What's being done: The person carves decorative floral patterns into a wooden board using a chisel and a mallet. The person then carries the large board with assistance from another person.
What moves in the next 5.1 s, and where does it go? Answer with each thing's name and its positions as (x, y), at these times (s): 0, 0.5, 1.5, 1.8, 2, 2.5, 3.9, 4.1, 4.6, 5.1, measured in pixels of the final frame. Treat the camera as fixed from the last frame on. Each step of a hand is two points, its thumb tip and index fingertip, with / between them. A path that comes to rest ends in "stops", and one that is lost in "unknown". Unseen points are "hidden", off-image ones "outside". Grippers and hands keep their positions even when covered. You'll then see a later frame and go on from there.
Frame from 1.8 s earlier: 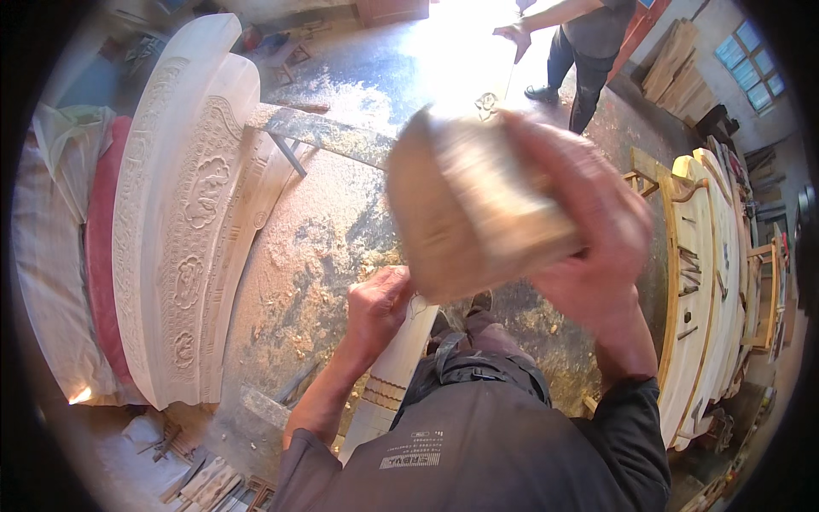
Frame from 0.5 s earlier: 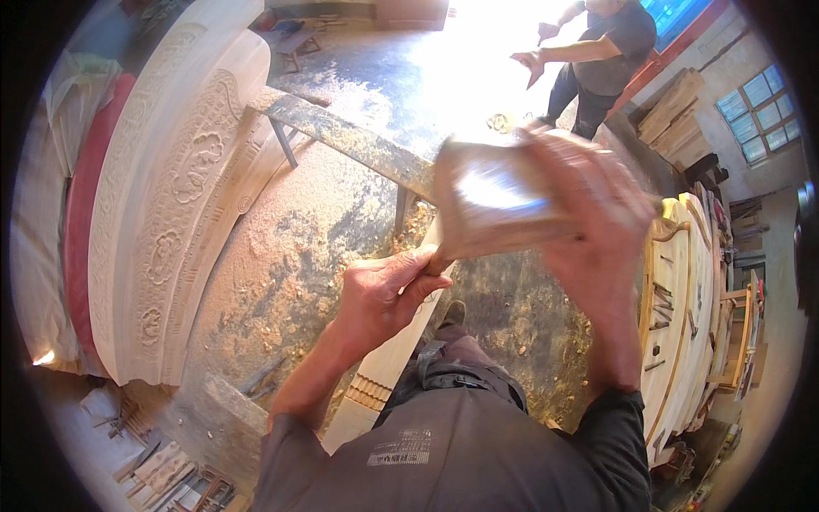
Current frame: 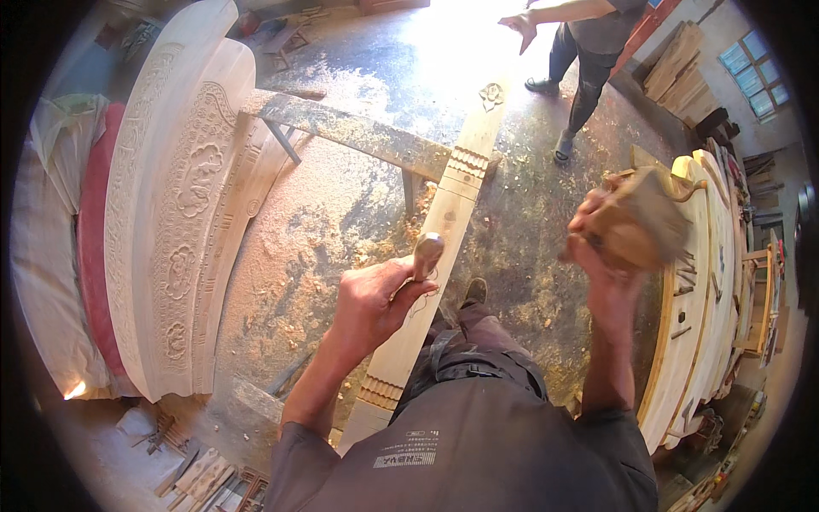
wooden mallet: (630, 228) (552, 334) (537, 335) (537, 335) (536, 338) (535, 340) (534, 338) (535, 330) (544, 292) (548, 289)
long wooden-handled chisel: (424, 262) (314, 274) (310, 271) (309, 274) (313, 278) (333, 269) (339, 289) (335, 313) (350, 348) (361, 346)
left hand: (434, 286)/(422, 265) (351, 286)/(346, 275) (378, 290)/(373, 284) (376, 295)/(371, 289) (381, 295)/(377, 287) (405, 282)/(392, 268) (402, 288)/(389, 279) (397, 307)/(387, 300) (403, 316)/(388, 319) (408, 307)/(394, 312)
right hand: (572, 234)/(595, 193) (540, 335)/(547, 332) (524, 340)/(534, 329) (526, 341)/(536, 331) (525, 344)/(534, 335) (523, 348)/(533, 337) (522, 348)/(533, 337) (523, 338)/(533, 328) (536, 301)/(541, 292) (541, 301)/(545, 290)

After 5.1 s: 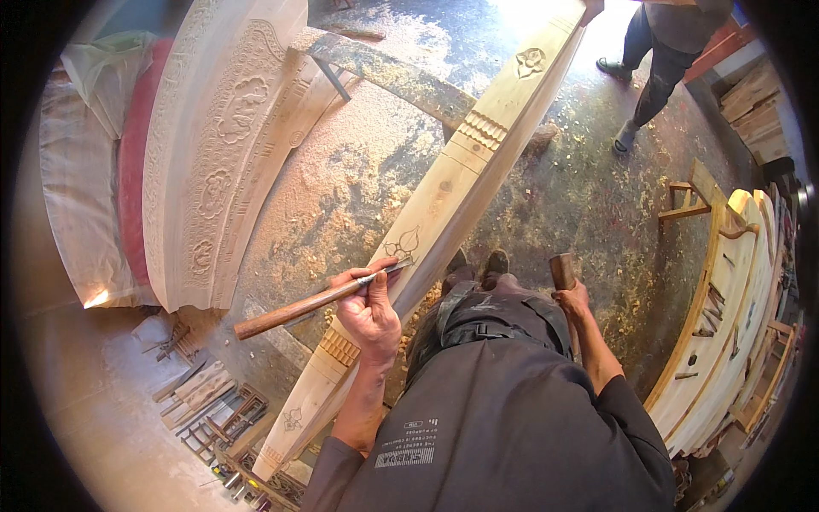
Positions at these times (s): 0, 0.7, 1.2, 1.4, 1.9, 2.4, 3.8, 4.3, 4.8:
wooden mallet: (564, 283) (565, 287) (568, 246) (556, 197) (305, 333) (386, 261) (341, 294) (532, 164) (529, 236)
long wooden-handled chisel: (325, 298) (326, 295) (331, 300) (331, 298) hidden hidden (335, 270) (303, 269) (307, 289)
left hand: (380, 271)/(366, 272) (384, 269)/(371, 269) (392, 268)/(380, 268) (393, 265)/(384, 265) (401, 269)/(387, 256) (406, 271)/(392, 262) (386, 264)/(382, 245) (356, 249)/(355, 247) (367, 270)/(353, 261)
right hand: (554, 293)/(562, 283) (553, 297)/(561, 288) (556, 254)/(567, 238) (541, 210)/(557, 172) (297, 284)/(234, 256) (327, 296)/(292, 265) (321, 285)/(232, 254) (505, 192)/(522, 126) (517, 262)/(523, 227)

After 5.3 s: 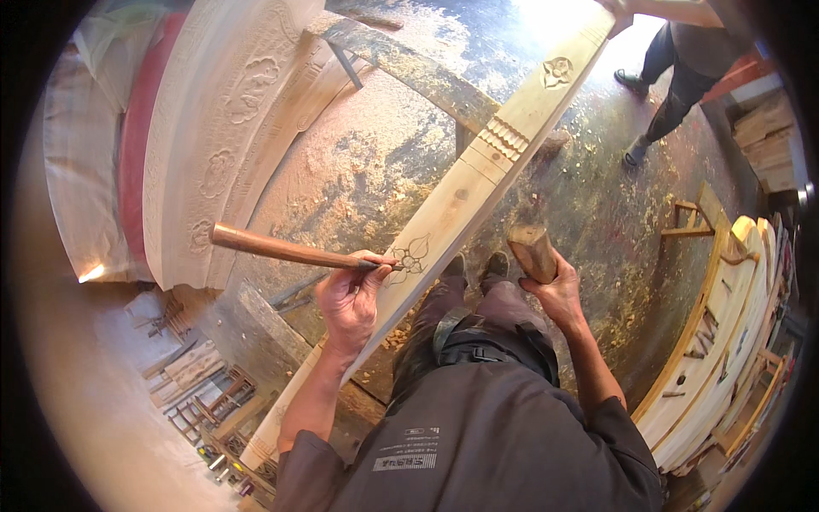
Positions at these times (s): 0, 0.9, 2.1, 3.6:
wooden mallet: (536, 257) (513, 324) hidden (571, 192)
long wooden-handled chisel: (307, 255) (362, 193) (366, 188) (404, 198)
left hand: (385, 265)/(383, 258) (406, 256)/(409, 247) (407, 257)/(411, 247) (414, 260)/(417, 255)
right hand: (522, 282)/(531, 247) (489, 336)/(511, 312) unknown

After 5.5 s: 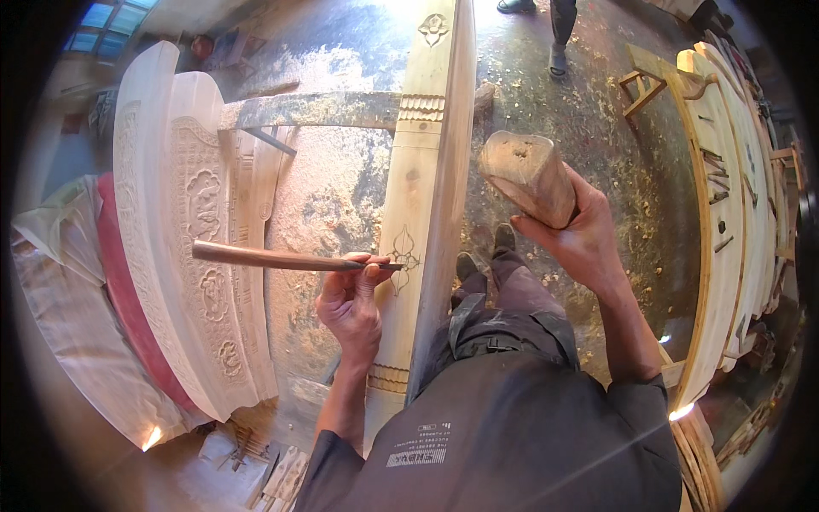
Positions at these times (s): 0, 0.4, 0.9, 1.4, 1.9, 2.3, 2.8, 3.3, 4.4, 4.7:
wooden mallet: (537, 186) (525, 192) (522, 194) (519, 194) (471, 182) (401, 167) (325, 3) (361, 159) (579, 227) (568, 263)
long wooden-handled chisel: (298, 261) (302, 276) (314, 272) (316, 276) (338, 263) (347, 248) (340, 250) (338, 262) (284, 262) (304, 273)
left hand: (372, 267)/(366, 255) (381, 266)/(372, 260) (389, 267)/(382, 258) (393, 267)/(387, 261) (405, 264)/(397, 261) (405, 261)/(396, 259) (403, 260)/(394, 257) (403, 264)/(396, 261) (354, 257)/(342, 246) (372, 262)/(363, 259)
right hand: (518, 219)/(528, 163) (508, 226)/(518, 173) (505, 229)/(513, 179) (502, 230)/(508, 180) (474, 197)/(458, 123) (423, 166)/(385, 73) (396, 94)/(370, 33) (364, 161)/(357, 138) (560, 244)/(571, 218) (554, 278)/(561, 260)

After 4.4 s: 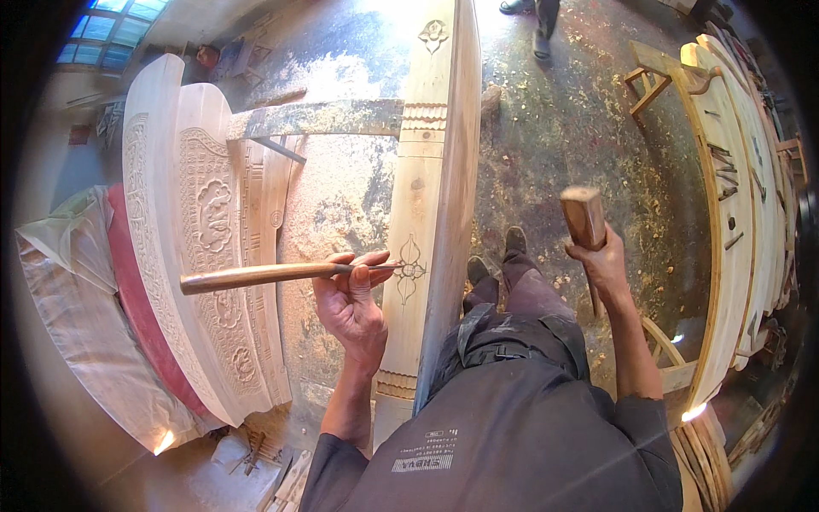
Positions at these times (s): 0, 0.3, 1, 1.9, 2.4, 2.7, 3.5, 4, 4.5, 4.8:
wooden mallet: (587, 230) (577, 267) (556, 268) (555, 269) (545, 190) (469, 122) (360, 157) (295, 50) (514, 61) (502, 113)
long wooden-handled chisel: (292, 271) (312, 282) (326, 305) (330, 311) (362, 218) (376, 207) (367, 217) (366, 221) (281, 277) (307, 284)
left hand: (361, 266)/(349, 255) (379, 270)/(370, 267) (392, 280)/(377, 278) (396, 282)/(382, 281) (415, 255)/(399, 251) (418, 253)/(401, 254) (416, 252)/(398, 255) (416, 253)/(403, 254) (341, 258)/(330, 251) (372, 271)/(359, 263)
right hand: (569, 248)/(579, 222) (563, 282)/(571, 263) (547, 291)/(555, 269) (545, 293)/(552, 269) (535, 216)/(541, 165) (477, 143)/(461, 39) (370, 98)/(291, 67) (360, 62)/(344, 24) (491, 139)/(518, 61) (487, 178)/(504, 103)

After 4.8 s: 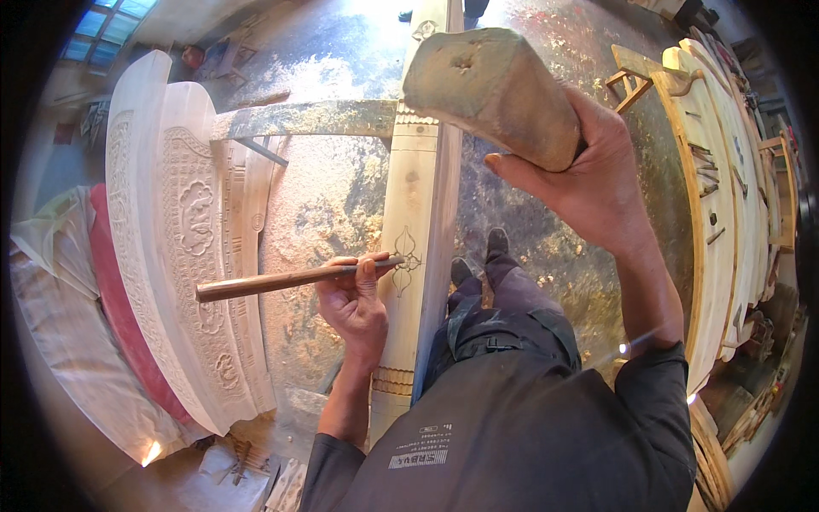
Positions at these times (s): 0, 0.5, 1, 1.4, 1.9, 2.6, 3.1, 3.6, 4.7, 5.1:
wooden mallet: (505, 102) (484, 120) (468, 133) (437, 105) (429, 94) (416, 79) (562, 214) (574, 282) (579, 263) (609, 291)
long wooden-handled chisel: (301, 278) (319, 284) (321, 283) (355, 211) (356, 199) (356, 197) (257, 301) (265, 309) (314, 319) (636, 122)
left hand: (367, 264)/(354, 256) (389, 264)/(376, 261) (391, 262)/(379, 260) (409, 247)/(389, 241) (410, 240)/(391, 235) (409, 239)/(391, 237) (304, 291)/(302, 287) (315, 302)/(313, 302) (394, 296)/(383, 298) (643, 179)/(644, 178)
right hand: (491, 163)/(507, 94) (475, 172)/(481, 100) (461, 175)/(458, 97) (443, 143)/(430, 55) outside (450, 40)/(401, 26) (553, 236)/(554, 209) (561, 290)/(567, 277) (571, 274)/(576, 265) (598, 295)/(603, 297)

